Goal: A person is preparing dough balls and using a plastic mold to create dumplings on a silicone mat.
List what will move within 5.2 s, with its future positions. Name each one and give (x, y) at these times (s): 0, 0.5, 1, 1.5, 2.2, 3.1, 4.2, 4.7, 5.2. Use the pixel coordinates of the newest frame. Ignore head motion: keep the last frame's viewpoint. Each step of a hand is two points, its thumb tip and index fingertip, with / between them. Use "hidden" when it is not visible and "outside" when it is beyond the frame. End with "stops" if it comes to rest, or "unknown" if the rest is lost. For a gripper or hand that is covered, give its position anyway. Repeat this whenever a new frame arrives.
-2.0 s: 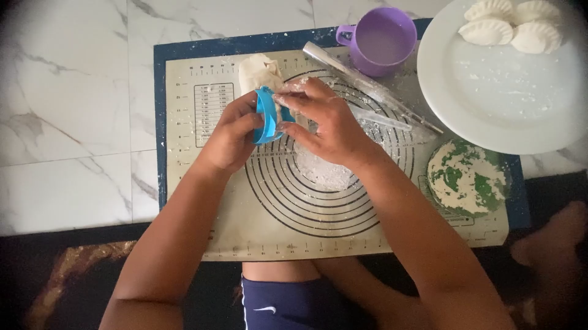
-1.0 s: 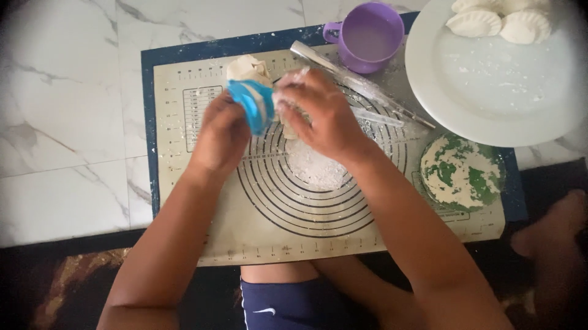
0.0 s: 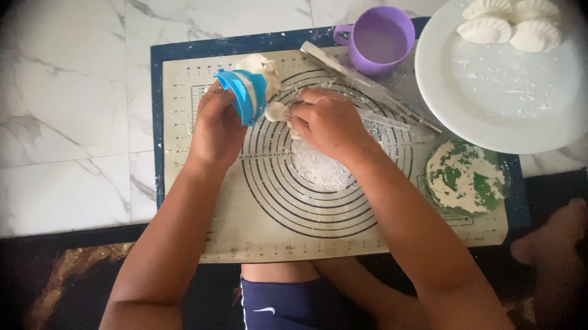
blue plastic dumpling mold: (243, 94) (254, 96) (267, 100) (265, 100) (270, 114) (259, 104) (239, 89) (243, 95) (264, 95)
white crimped dumpling: (248, 91) (258, 93) (269, 99) (268, 99) (278, 111) hidden hidden hidden (267, 91)
left hand: (229, 91)/(242, 88) (243, 93)/(255, 87) (273, 118)/(268, 94) (273, 118)/(270, 91) (271, 124)/(275, 104) (256, 105)/(265, 92) (232, 87)/(236, 79) (240, 95)/(244, 85) (263, 102)/(260, 77)
right hand: (292, 116)/(292, 113) (289, 99)/(285, 90) (273, 128)/(280, 101) (272, 128)/(280, 104) (280, 135)/(267, 100) (275, 121)/(271, 114) (299, 122)/(294, 118) (287, 113)/(282, 93) (279, 109)/(281, 86)

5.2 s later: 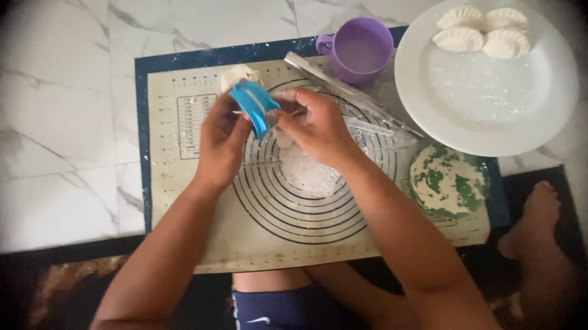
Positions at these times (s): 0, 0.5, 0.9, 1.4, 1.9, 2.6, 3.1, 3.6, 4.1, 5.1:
blue plastic dumpling mold: (254, 106) (267, 93) (267, 96) (264, 85) (271, 75) (277, 87) (234, 69) (219, 64) (221, 64) (221, 69)
white crimped dumpling: (256, 103) (266, 92) (251, 99) (252, 92) (275, 90) (283, 108) (289, 106) (282, 103) (277, 108) (361, 82)
left hand: (253, 113)/(249, 90) (265, 116)/(258, 110) (227, 101)/(245, 99) (232, 101)/(245, 96) (261, 118)/(259, 105) (266, 122)/(264, 113) (219, 99)/(224, 91) (204, 95)/(207, 87) (209, 94)/(212, 88) (216, 100)/(215, 94)
right hand: (268, 120)/(270, 97) (273, 112)/(283, 94) (293, 96)/(292, 84) (273, 103)/(275, 83) (259, 110)/(279, 80) (261, 114)/(288, 97) (274, 100)/(292, 91) (279, 104)/(280, 87) (273, 111)/(282, 96) (370, 96)/(373, 65)

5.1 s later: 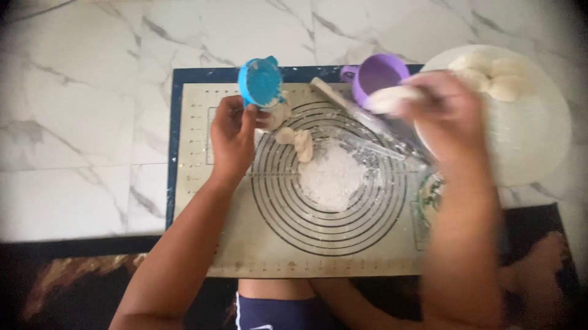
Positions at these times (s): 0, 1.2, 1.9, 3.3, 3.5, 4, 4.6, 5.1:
blue plastic dumpling mold: (260, 82) (239, 69) (249, 71) (299, 108) stops
white crimped dumpling: (393, 99) (505, 93) stops
clear plastic scraper knife: (370, 146) (370, 146) (370, 146) (314, 112) (315, 110) (313, 116) (306, 123) (296, 138)
left hand: (253, 109)/(252, 104) (231, 94)/(231, 91) (234, 96)/(239, 91) (281, 128)/(291, 125) (288, 132)/(295, 123) (287, 132)/(293, 122) (285, 132)/(291, 123) (282, 128)/(289, 121)
right hand: (401, 111)/(404, 85) (364, 131)/(365, 104) (290, 153)/(291, 131) (319, 120)/(319, 112) (319, 118)/(313, 118) (313, 121)/(308, 128) (313, 128)/(307, 129) (309, 137)/(298, 132)

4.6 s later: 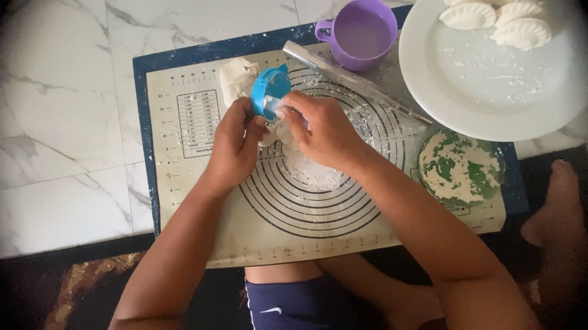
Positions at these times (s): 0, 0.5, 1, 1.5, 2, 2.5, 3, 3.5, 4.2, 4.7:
blue plastic dumpling mold: (270, 91) (269, 92) (263, 89) (260, 90) (252, 90) (248, 85) (254, 87) stops
clear plastic scraper knife: (275, 105) (275, 123) (317, 125) (332, 118) (324, 112) (288, 109) (293, 112) (334, 117) (349, 116) (284, 113)
left hand: (258, 119)/(263, 107) (253, 114)/(259, 105) (248, 111)/(255, 104) (244, 111)/(255, 104) (232, 103)/(244, 96) (224, 99)/(238, 93) stops
right hand: (284, 110)/(280, 112) (287, 120)/(274, 115) (289, 122)/(273, 117) (290, 123)/(277, 121) (286, 115)/(283, 115) (299, 109)/(293, 106) (293, 120)/(303, 113) (293, 125)/(308, 124) (300, 120)/(302, 123) (304, 117)/(285, 110)

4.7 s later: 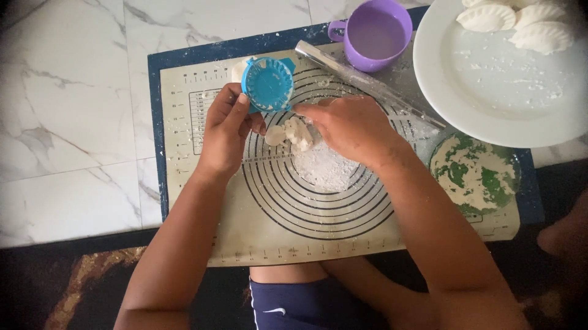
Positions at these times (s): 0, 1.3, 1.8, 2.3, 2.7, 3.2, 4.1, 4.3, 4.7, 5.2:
blue plastic dumpling mold: (268, 84) (289, 93) (283, 92) (267, 96) (263, 94) (281, 102) stops
clear plastic scraper knife: (299, 109) (297, 96) (283, 120) (282, 125) (325, 120) (290, 108) (284, 124) (282, 124) (283, 125) (304, 90)
left hand: (240, 96)/(253, 95) (275, 121)/(284, 114) (263, 116)/(271, 110) (245, 102)/(258, 102) (233, 96)/(252, 98) (253, 104)/(268, 109) (257, 109)/(271, 111) stops
right hand: (317, 117)/(297, 109) (298, 104)/(295, 109) (297, 128)/(284, 125) (302, 125)/(287, 118) (306, 115)/(298, 114) (298, 114)/(300, 115) (298, 124)/(296, 126) (295, 123)/(291, 123) (294, 123)/(292, 125) (306, 98)/(310, 96)

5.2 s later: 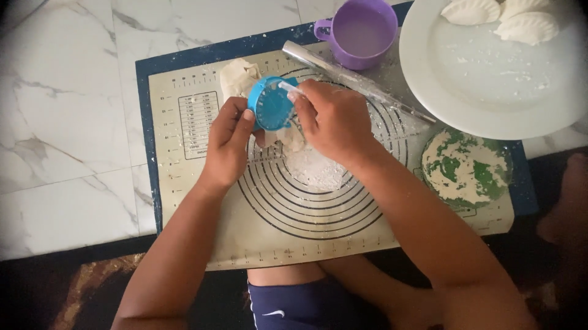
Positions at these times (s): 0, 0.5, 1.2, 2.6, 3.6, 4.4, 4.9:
blue plastic dumpling mold: (272, 103) (272, 109) (271, 105) (276, 106) (253, 94) (261, 102) (259, 100)
clear plastic scraper knife: (290, 89) (287, 91) (288, 90) (279, 103) (289, 103) (286, 98) (281, 108)
left hand: (244, 110)/(261, 111) (248, 114)/(264, 117) (245, 112)/(261, 114) (252, 114)/(268, 116) (223, 106)/(244, 106) (249, 126)/(251, 117) (248, 125)/(251, 121)
right hand: (293, 97)/(297, 95) (292, 99)/(295, 99) (291, 97)/(300, 98) (281, 108)/(289, 114) (302, 109)/(303, 108) (293, 107)/(295, 114) (289, 113)/(291, 130)

